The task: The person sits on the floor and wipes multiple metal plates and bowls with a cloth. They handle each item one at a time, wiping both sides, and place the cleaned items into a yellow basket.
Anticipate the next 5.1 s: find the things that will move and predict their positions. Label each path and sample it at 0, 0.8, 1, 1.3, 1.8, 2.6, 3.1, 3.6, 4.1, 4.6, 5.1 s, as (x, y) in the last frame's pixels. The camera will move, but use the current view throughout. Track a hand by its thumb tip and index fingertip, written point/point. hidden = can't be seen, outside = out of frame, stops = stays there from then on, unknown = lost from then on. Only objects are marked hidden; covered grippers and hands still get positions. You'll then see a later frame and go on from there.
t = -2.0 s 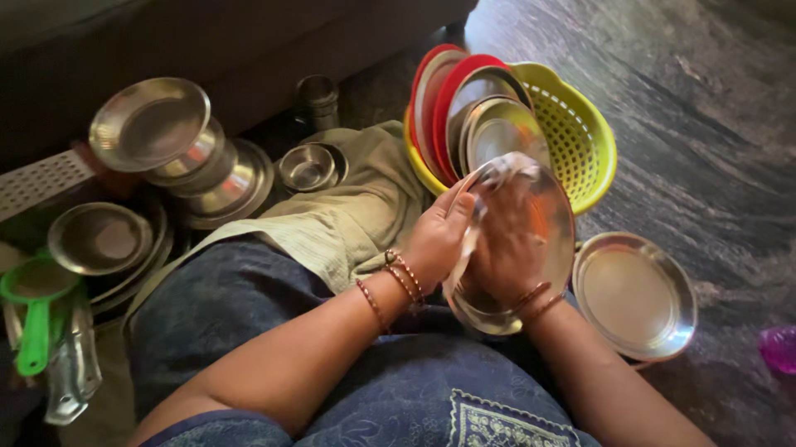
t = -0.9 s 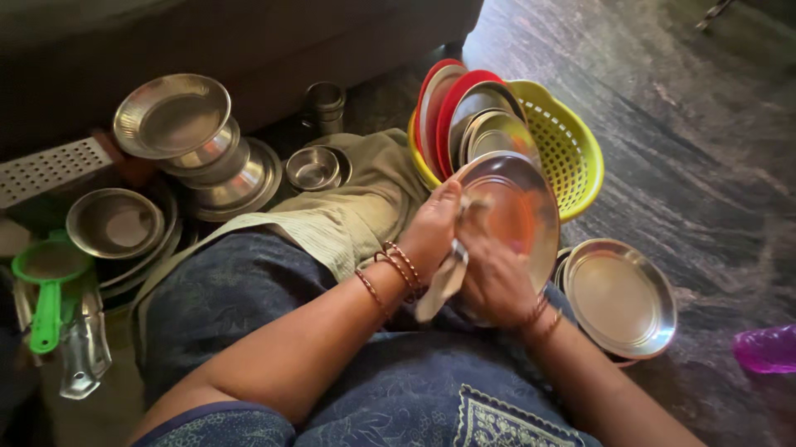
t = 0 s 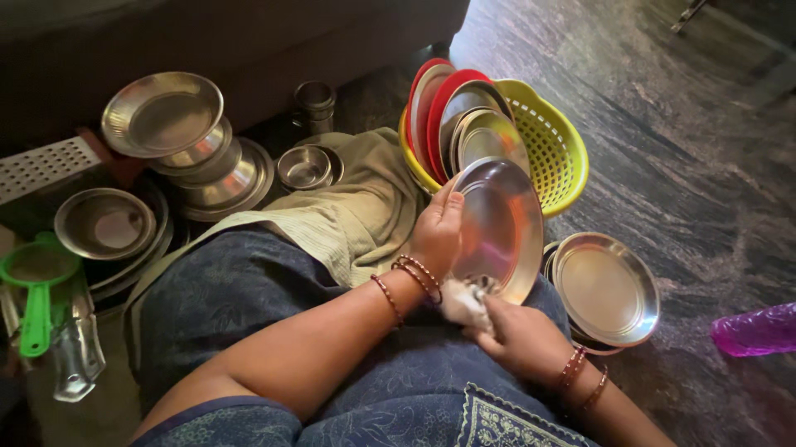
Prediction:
round steel plate: (493, 233) (499, 235) (506, 229) (517, 234) (509, 238) (511, 236) (511, 238) (514, 243) (516, 240) (535, 240) (527, 245)
white wiping cloth: (466, 304) (479, 268) (532, 292) (545, 247) (511, 275) (552, 236) (495, 286) (544, 258) (502, 292) (560, 259) (521, 283)
left hand: (459, 195)/(469, 178) (457, 187)/(471, 172) (456, 184)/(470, 171) (471, 196)/(474, 177) (461, 197)/(465, 180) (472, 200)/(475, 179) (453, 190)/(468, 182) (471, 199)/(482, 188) (468, 185)/(479, 174) (495, 207)/(495, 174) (480, 208)/(480, 183)
right hand: (470, 335)/(482, 309) (480, 309)/(485, 257) (468, 325)/(460, 257) (471, 246)/(476, 191) (492, 304)/(510, 255) (485, 227)/(498, 183) (486, 329)/(484, 280) (469, 245)/(477, 190) (497, 328)/(495, 276) (480, 265)/(487, 200) (499, 310)/(522, 258)

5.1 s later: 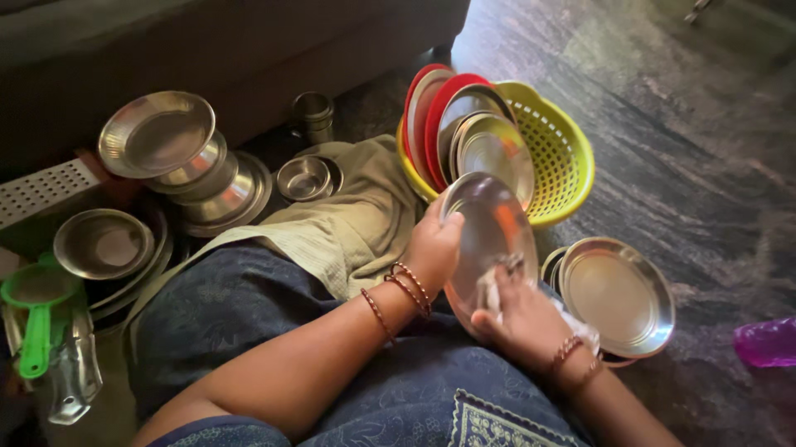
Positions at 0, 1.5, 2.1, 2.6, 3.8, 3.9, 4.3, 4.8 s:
round steel plate: (490, 252) (629, 316) (607, 292) (604, 286) (580, 237) (580, 237) (580, 237) hidden
white wiping cloth: (501, 286) (635, 343) (661, 382) (624, 395) outside outside (598, 320) (572, 304)
pair of small steel plates: hidden (562, 320) (562, 320) (562, 320) (599, 361) (625, 353) (618, 266) (582, 307)
left hand: (456, 215)/(457, 191) (443, 246)/(454, 256) (431, 252)/(440, 261) (428, 255)/(436, 264) (430, 265)/(438, 273) (433, 268)/(442, 276) (417, 266)/(425, 274) (418, 267)/(423, 274)
right hand: (478, 312)/(504, 262) (634, 351)/(630, 343) (667, 334)/(676, 352) (643, 333)/(654, 354) (639, 404)/(633, 407) (665, 403)/(657, 404) (620, 300)/(630, 299) (565, 286)/(584, 267)

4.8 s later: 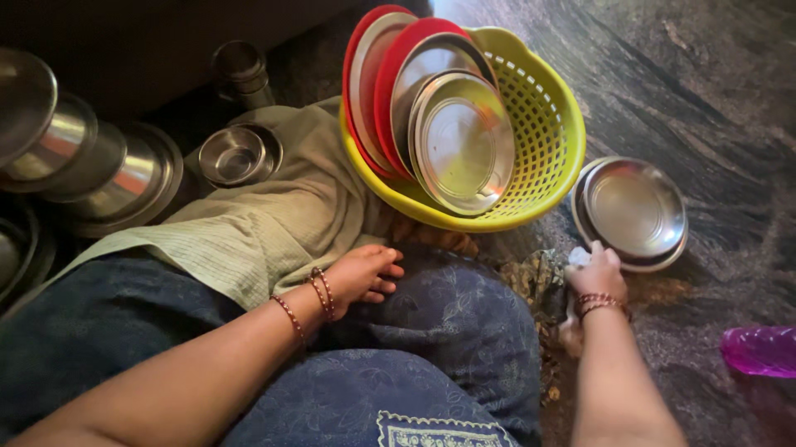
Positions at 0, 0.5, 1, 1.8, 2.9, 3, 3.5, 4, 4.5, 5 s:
white wiping cloth: (576, 286) (606, 308) (510, 214) (572, 243) (380, 288) (384, 251) (482, 225) (414, 345) (424, 213) (538, 232)
shiny steel plate: (464, 144) (464, 144) (464, 131) (584, 155) (434, 266) (433, 271) (429, 290) (439, 291) (433, 336) (439, 343)
left hand: (392, 254)/(400, 259) (403, 253)/(411, 259) (393, 252)/(401, 259) (374, 221)/(380, 229) (386, 205)/(411, 180) (388, 199)/(414, 176) (405, 224)/(424, 189) (409, 218)/(431, 187) (381, 257)/(412, 217) (405, 307)/(430, 237)
right hand: (569, 266)/(593, 243) (581, 259)/(586, 250) (416, 183)/(428, 169) (614, 170)/(613, 161) (390, 364)/(383, 319) (375, 326)/(374, 292) (436, 286)/(481, 225) (387, 416)/(418, 393) (382, 276)/(405, 212) (527, 221)/(541, 228)

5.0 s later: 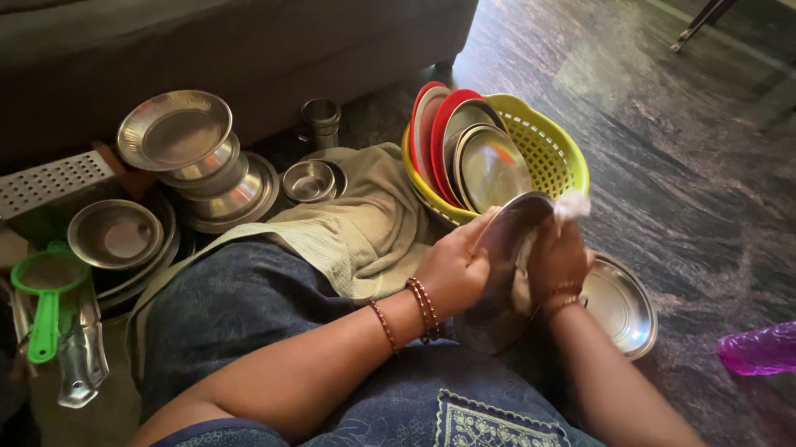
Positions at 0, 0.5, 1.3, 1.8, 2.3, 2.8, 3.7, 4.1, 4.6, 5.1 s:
white wiping cloth: (553, 230) (555, 243) (533, 282) (580, 191) (539, 269) (545, 287) (534, 317) (582, 271) (489, 310) (526, 235)
shiny steel plate: (504, 271) (494, 270) (514, 263) (502, 285) (519, 280) (518, 272) (521, 270) (472, 260) (498, 249) (498, 272)
left hand: (480, 251)/(495, 209) (480, 243)/(507, 200) (490, 252)/(511, 214) (505, 252)/(520, 211) (503, 248)/(523, 212) (500, 251)/(502, 202) (500, 233)/(516, 204) (439, 204)/(447, 194) (468, 199)/(483, 187) (492, 222)/(486, 195)
right hand: (546, 220)/(555, 229) (554, 225)/(572, 224) (581, 239)/(565, 249) (570, 205)/(579, 216) (578, 217)/(579, 218) (610, 229)/(594, 231) (586, 275)/(565, 287) (599, 273)/(587, 267) (472, 343)/(460, 328) (518, 241)/(519, 235)

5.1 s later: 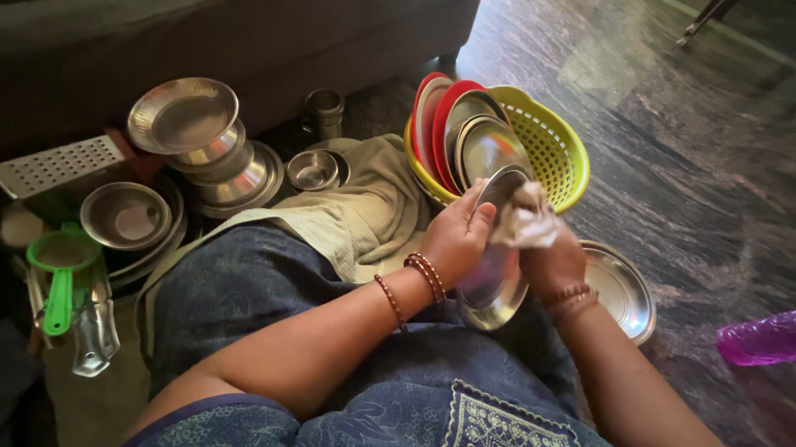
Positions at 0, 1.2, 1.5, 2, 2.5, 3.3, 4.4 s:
white wiping cloth: (526, 220) (521, 259) (472, 307) (506, 195) (495, 300) (694, 219) (516, 201)
shiny steel plate: (496, 252) (494, 248) (495, 241) (491, 250) (493, 248) (496, 229) (482, 254)
left hand: (491, 203)/(486, 178) (477, 207)/(477, 184) (463, 196)/(475, 182) (474, 208)/(475, 184) (462, 200)/(471, 180) (453, 171)/(450, 190) (451, 197)/(451, 214)
right hand: (517, 226)/(519, 220) (509, 282)/(511, 248) (483, 323)/(471, 299) (503, 215)/(498, 182) (487, 315)/(492, 311) (782, 205)/(730, 183) (519, 203)/(515, 197)

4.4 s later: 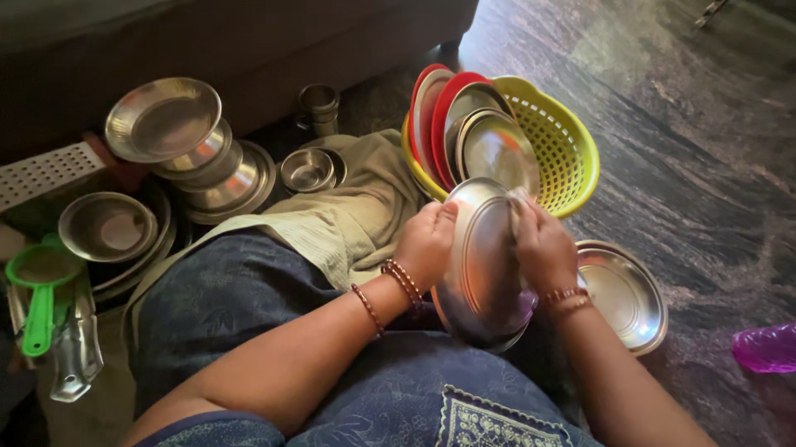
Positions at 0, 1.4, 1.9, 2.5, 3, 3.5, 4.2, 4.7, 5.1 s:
white wiping cloth: (522, 205) (572, 277) (619, 265) (594, 278) (580, 291) (654, 227) (577, 295) (640, 217) (585, 278)
shiny steel plate: (485, 263) (511, 270) (533, 264) (523, 275) (512, 270) (517, 287) (511, 268) (511, 294) (511, 273)
left hand: (451, 203)/(451, 219) (488, 245)/(476, 237) (508, 261)/(476, 235) (527, 283)/(501, 245) (496, 256)/(478, 231) (534, 270)/(526, 228) (495, 248)/(480, 231) (530, 268)/(517, 222) (517, 268)/(484, 244)
right hand: (526, 208)/(521, 200) (585, 213)/(557, 224) (608, 187)/(598, 200) (603, 206)/(589, 220) (610, 224)/(591, 244) (526, 211)/(543, 199) (610, 235)/(587, 241) (510, 217)/(526, 212) (600, 210)/(590, 232)

